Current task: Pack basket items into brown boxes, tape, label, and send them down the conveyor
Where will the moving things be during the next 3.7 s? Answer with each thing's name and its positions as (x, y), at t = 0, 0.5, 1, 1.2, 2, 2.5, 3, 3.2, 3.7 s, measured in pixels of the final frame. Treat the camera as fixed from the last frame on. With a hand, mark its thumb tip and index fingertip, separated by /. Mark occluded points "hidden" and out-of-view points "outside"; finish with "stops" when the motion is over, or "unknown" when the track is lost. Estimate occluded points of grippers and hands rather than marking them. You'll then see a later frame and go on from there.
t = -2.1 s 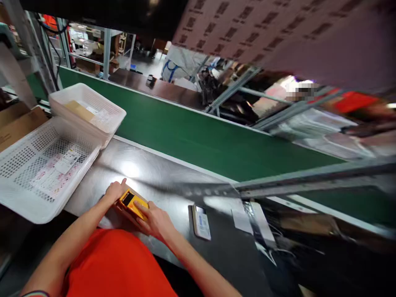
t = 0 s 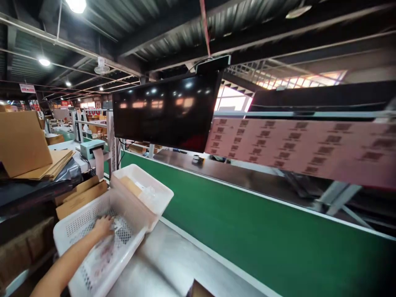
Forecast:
pink and white shipping label: (109, 233) (145, 235) outside outside outside outside outside outside outside
left hand: (114, 233)/(116, 224) (148, 230)/(146, 235) outside outside outside outside outside outside outside

